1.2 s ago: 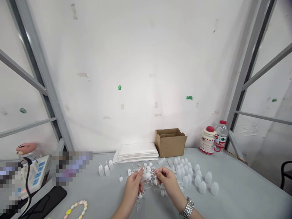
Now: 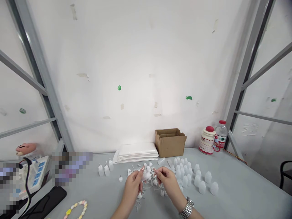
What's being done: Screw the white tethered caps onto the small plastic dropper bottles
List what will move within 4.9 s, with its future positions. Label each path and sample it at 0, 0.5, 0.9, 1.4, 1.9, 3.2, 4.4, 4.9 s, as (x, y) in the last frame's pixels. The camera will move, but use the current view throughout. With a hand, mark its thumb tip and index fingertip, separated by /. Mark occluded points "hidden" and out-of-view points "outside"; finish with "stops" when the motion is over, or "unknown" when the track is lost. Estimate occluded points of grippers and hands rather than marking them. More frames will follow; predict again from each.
small dropper bottle with white tethered cap: (146, 176) (146, 176) (146, 176) (147, 177) (152, 182) (97, 175) (93, 178) (93, 179)
left hand: (144, 167)/(143, 180) (144, 168)/(144, 180) (145, 168)/(142, 182) (145, 170)/(143, 184) (157, 182)/(153, 188) (97, 179)/(95, 178) (97, 179)/(90, 173) (103, 157)/(89, 152)
right hand: (154, 168)/(157, 177) (154, 169)/(157, 177) (154, 168)/(157, 177) (153, 170)/(157, 178) (155, 168)/(157, 176) (156, 166)/(154, 177) (181, 184)/(172, 182) (178, 185)/(169, 185)

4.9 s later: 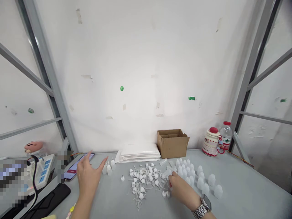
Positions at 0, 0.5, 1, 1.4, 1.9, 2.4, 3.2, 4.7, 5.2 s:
small translucent dropper bottle: (169, 183) (168, 176) (150, 189) (147, 181) (151, 176) (150, 178) stops
white tethered cap: hidden hidden hidden (141, 170) (145, 173) (148, 174) stops
left hand: (105, 156)/(92, 151) (136, 178)/(137, 176) (136, 176)/(139, 177) (142, 168)/(143, 166) (142, 169)/(142, 165) (147, 171)/(147, 172) (146, 173)/(151, 169) (147, 174)/(152, 171) (148, 174)/(153, 172)
right hand: (180, 187)/(170, 187) (171, 177)/(165, 174) (152, 192)/(148, 189) (148, 185)/(145, 178) (151, 178)/(150, 179) (148, 183)/(148, 182) (149, 181)/(150, 181) (147, 180)/(148, 184) (149, 182)/(149, 184)

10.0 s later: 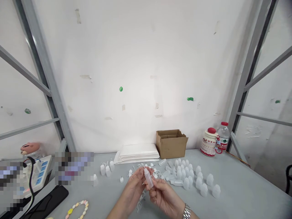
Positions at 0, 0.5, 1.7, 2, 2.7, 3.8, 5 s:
white tethered cap: (146, 172) (144, 174) (147, 173) (151, 176) (154, 176) (153, 175) (153, 173)
left hand: (143, 170)/(148, 169) (143, 168)/(143, 161) (149, 177)/(146, 172) (150, 181)/(151, 175) (149, 181)/(153, 174) (147, 179)/(151, 171) (145, 180)/(152, 172)
right hand: (151, 178)/(147, 182) (150, 180)/(146, 187) (158, 175)/(158, 180) (155, 172)/(155, 175) (155, 177)/(153, 176) (156, 176)/(154, 177) (156, 173)/(155, 178)

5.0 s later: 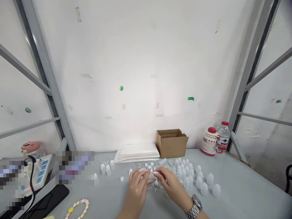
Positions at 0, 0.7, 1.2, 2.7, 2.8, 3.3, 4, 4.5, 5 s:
small translucent dropper bottle: (149, 175) (148, 173) (148, 174) (152, 178) (152, 178) (152, 178) (152, 178) (153, 179) (154, 181)
white tethered cap: (153, 172) (152, 170) (151, 169) (157, 174) (157, 175) (157, 175) (157, 174) (157, 176) (157, 177)
left hand: (145, 179)/(152, 171) (146, 176)/(149, 169) (150, 175)/(150, 170) (154, 181)/(155, 176) (154, 181)/(154, 176) (154, 181)/(155, 176) (154, 181)/(154, 175) (155, 182)/(155, 178) (155, 183)/(157, 182)
right hand: (156, 173)/(155, 177) (159, 164)/(160, 178) (163, 163)/(160, 162) (162, 163)/(161, 170) (162, 164)/(161, 170) (161, 165)/(161, 171) stops

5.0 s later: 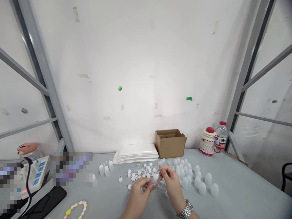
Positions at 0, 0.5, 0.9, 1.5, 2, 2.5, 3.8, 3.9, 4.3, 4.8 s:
small translucent dropper bottle: (153, 181) (153, 180) (129, 167) (120, 166) (121, 166) hidden (122, 165) stops
white tethered cap: (156, 177) (156, 176) (130, 162) (120, 161) (122, 162) hidden (122, 161) stops
left hand: (154, 183)/(155, 182) (153, 183)/(156, 181) (132, 165)/(129, 164) (121, 165)/(119, 162) (122, 165)/(120, 160) (129, 163)/(127, 156) (123, 164)/(121, 161) (124, 164)/(119, 159) (135, 168)/(135, 164) (144, 184)/(147, 182)
right hand: (160, 166)/(160, 173) (159, 167)/(158, 174) (161, 166)/(157, 163) (161, 165)/(157, 166) (160, 163)/(157, 166) (176, 164)/(178, 164) (181, 176)/(180, 176) (180, 173)/(180, 174) (198, 196)/(185, 193) (194, 200)/(186, 201)

